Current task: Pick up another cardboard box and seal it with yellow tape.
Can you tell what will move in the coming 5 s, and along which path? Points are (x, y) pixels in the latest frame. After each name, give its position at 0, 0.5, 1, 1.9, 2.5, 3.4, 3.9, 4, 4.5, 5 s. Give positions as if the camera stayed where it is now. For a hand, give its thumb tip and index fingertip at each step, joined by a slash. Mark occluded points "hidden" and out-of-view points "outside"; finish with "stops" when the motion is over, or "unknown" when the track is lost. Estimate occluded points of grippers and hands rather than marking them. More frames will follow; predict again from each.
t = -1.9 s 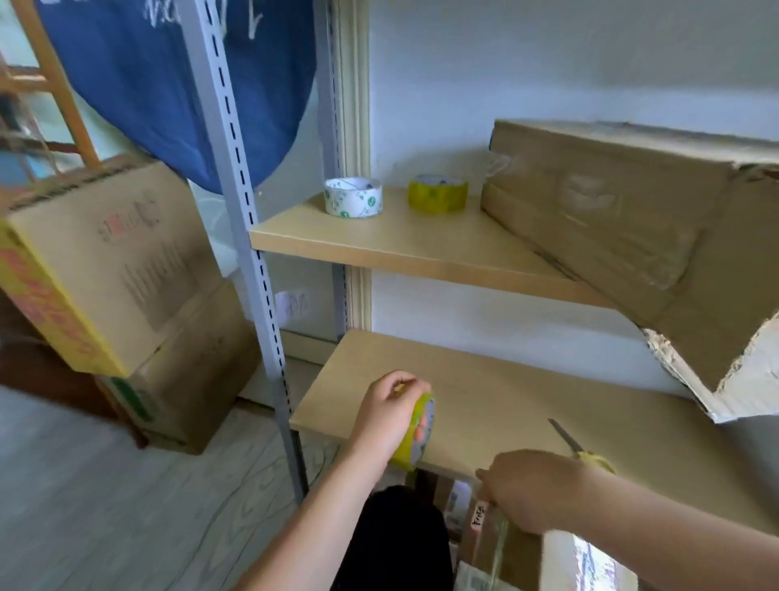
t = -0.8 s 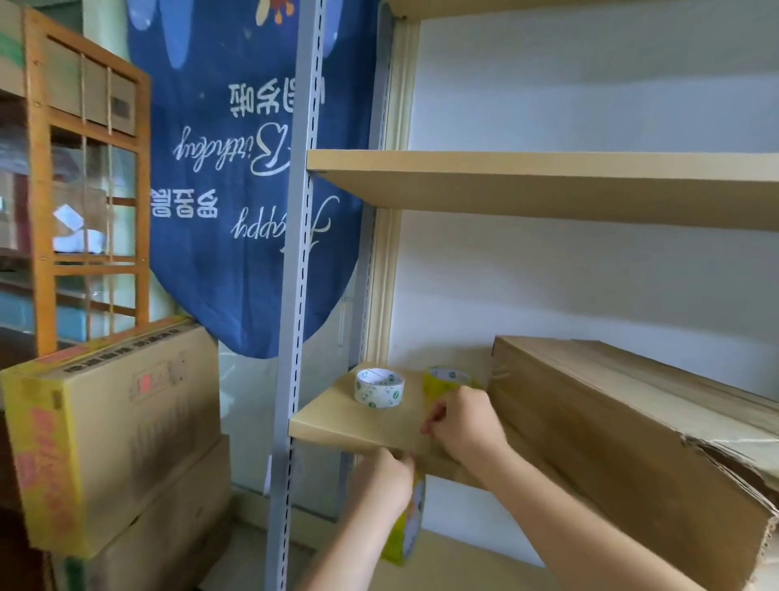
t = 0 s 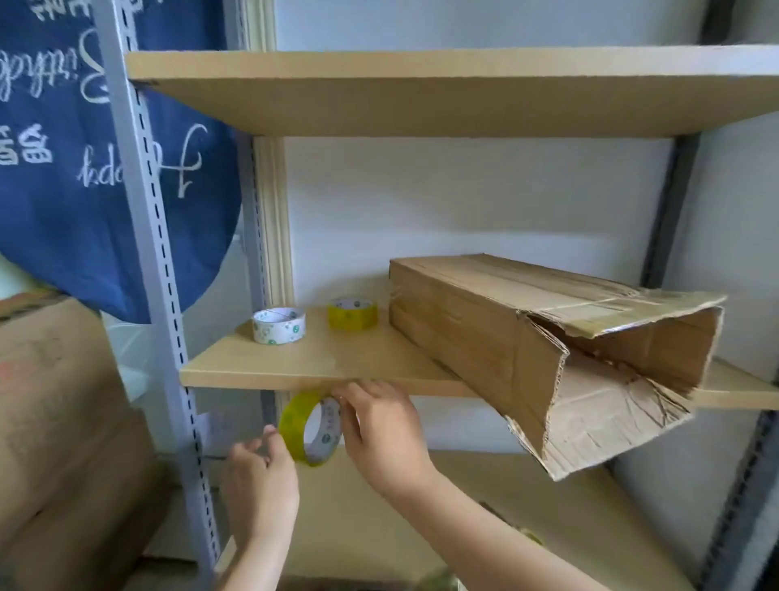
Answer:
small taped cardboard box: hidden outside outside (449, 567) (454, 578) (419, 556) (418, 562) (427, 569) outside outside
left hand: (270, 426)/(270, 447) (446, 525)/(428, 541) (418, 536)/(401, 508) (398, 516)/(391, 485) (421, 519)/(422, 503) (378, 507)/(366, 499) (363, 495)/(391, 515) (384, 506)/(387, 517) (385, 518)/(415, 525) (397, 546)/(388, 539)
right hand: (353, 402)/(340, 402) (506, 551)/(518, 590) (499, 538)/(485, 527) (456, 456)/(456, 466) (445, 511)/(441, 503) (443, 517)/(465, 487) (442, 511)/(464, 485) (446, 518)/(466, 490) (478, 523)/(470, 491) (471, 552)/(454, 544)

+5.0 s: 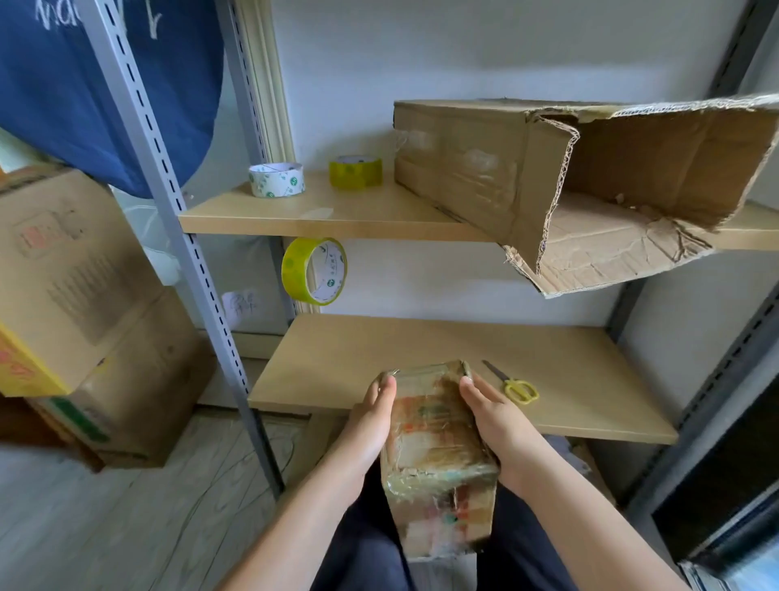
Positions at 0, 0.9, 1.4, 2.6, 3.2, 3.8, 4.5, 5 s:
yellow tape roll: (314, 271) (306, 279) (276, 229) (361, 448) (427, 413) (408, 414) (359, 447) (363, 431)
small taped cardboard box: (437, 457) (388, 341) (388, 341) (442, 434) (478, 434) (498, 438) (485, 430) (476, 422)
left hand: (390, 367)/(386, 368) (314, 228)/(314, 237) (303, 156)/(304, 171) (400, 399)/(372, 417) (451, 388)/(441, 404) (451, 391)/(418, 403) (409, 426)/(370, 438) (411, 393)/(378, 422)
right hand: (459, 374)/(445, 370) (315, 211)/(308, 243) (300, 146)/(290, 151) (480, 411)/(517, 409) (493, 398)/(506, 386) (526, 399)/(537, 430) (451, 447)/(481, 395) (486, 471)/(475, 400)

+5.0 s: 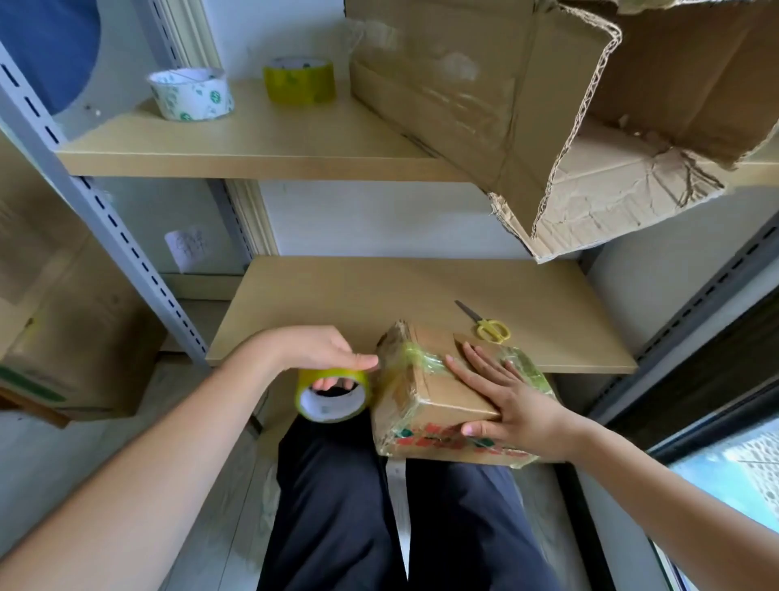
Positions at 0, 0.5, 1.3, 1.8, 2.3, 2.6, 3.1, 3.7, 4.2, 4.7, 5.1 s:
yellow tape roll: (332, 395) (358, 419) (331, 291) (339, 319) (328, 323) (357, 332) (400, 345) (392, 339) (342, 348) (314, 369) (323, 373)
small taped cardboard box: (453, 400) (477, 397) (438, 345) (405, 375) (446, 348) (465, 342) (465, 363) (442, 373) (439, 373) (436, 373) (448, 364)
left hand: (382, 355)/(348, 385) (390, 385)/(385, 404) (387, 249)/(372, 290) (383, 287)/(370, 304) (376, 278)/(336, 295) (432, 286)/(407, 315) (445, 320)/(414, 338) (430, 327)/(410, 345) (397, 326)/(358, 343) (366, 357)/(326, 371) (369, 356)/(331, 373)
right hand: (461, 431)/(450, 358) (472, 374)/(457, 342) (430, 272)/(423, 281) (386, 281)/(384, 254) (411, 261)/(418, 233) (425, 264)/(455, 238) (514, 321)/(509, 312) (478, 320)/(498, 292) (475, 317)/(479, 289) (478, 317)/(485, 290) (360, 382)/(381, 310)

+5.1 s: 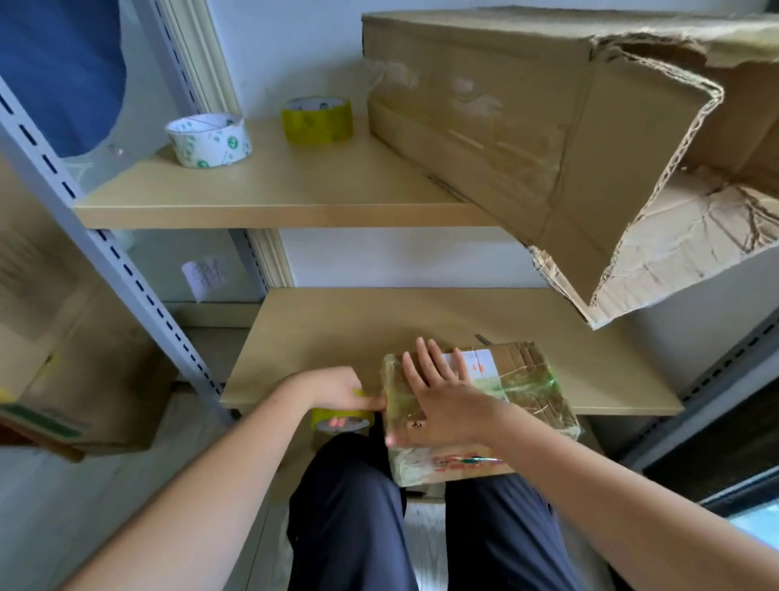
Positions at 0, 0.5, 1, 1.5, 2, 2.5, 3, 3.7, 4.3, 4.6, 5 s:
yellow tape roll: (342, 420) (334, 380) (346, 405) (350, 400) (331, 317) (400, 390) (479, 475) (446, 397) (438, 406) (440, 415) (439, 483)
small taped cardboard box: (477, 412) (467, 395) (464, 399) (459, 395) (421, 381) (436, 561) outside stops
left hand: (390, 401)/(350, 420) (354, 370)/(349, 380) (366, 390)/(348, 401) (348, 390)/(365, 406) (340, 298)/(353, 323) (438, 412)/(391, 361) (500, 515)/(480, 425) (417, 400)/(440, 390) (452, 390)/(444, 397) (446, 389)/(440, 404) (449, 453)/(450, 485)
right hand: (383, 436)/(402, 351) (398, 416)/(380, 352) (398, 339)/(433, 355) (409, 330)/(442, 356) (427, 283)/(427, 315) (459, 398)/(451, 388) (518, 433)/(506, 462) (426, 440)/(439, 347) (440, 413)/(432, 372) (438, 412)/(430, 366) (437, 545)/(434, 509)

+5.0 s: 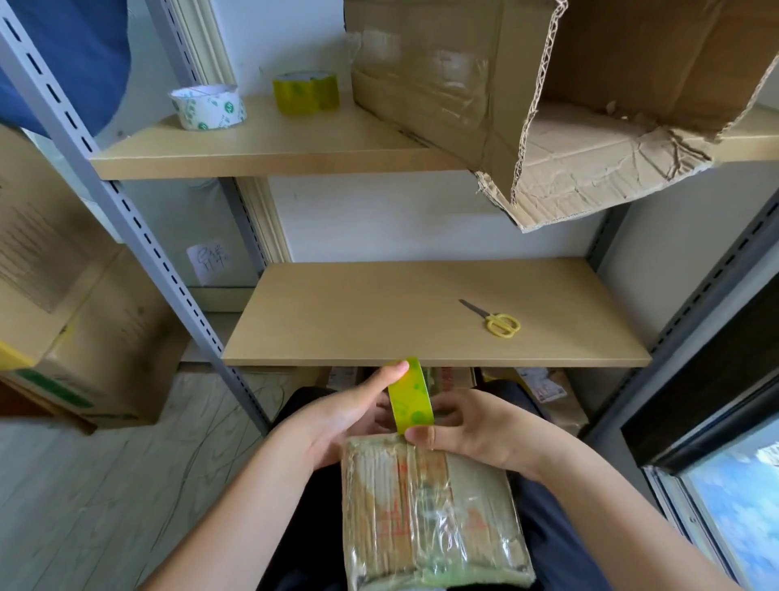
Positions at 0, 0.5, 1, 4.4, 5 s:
yellow tape roll: (410, 396) (428, 438) (429, 411) (433, 422) (418, 416)
left hand: (416, 363)/(424, 409) (434, 437)/(422, 409) (442, 420)/(426, 384) (437, 447)/(479, 436) unknown
right hand: (402, 433)/(406, 422) (463, 423)/(450, 424) (486, 377)/(485, 374) unknown

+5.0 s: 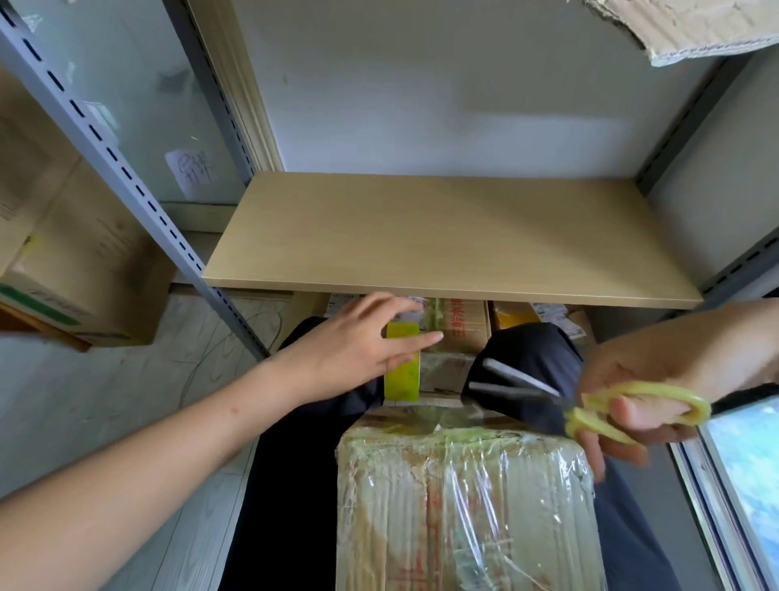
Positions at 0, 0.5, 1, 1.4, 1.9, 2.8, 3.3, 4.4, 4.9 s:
yellow tape roll: (429, 354) (416, 348) (402, 312) (400, 305) (393, 303) (297, 240) (260, 226) (232, 88) (253, 83)
yellow-handled scissors: hidden (428, 406) (507, 255) (469, 241) (467, 239) (409, 222) stops

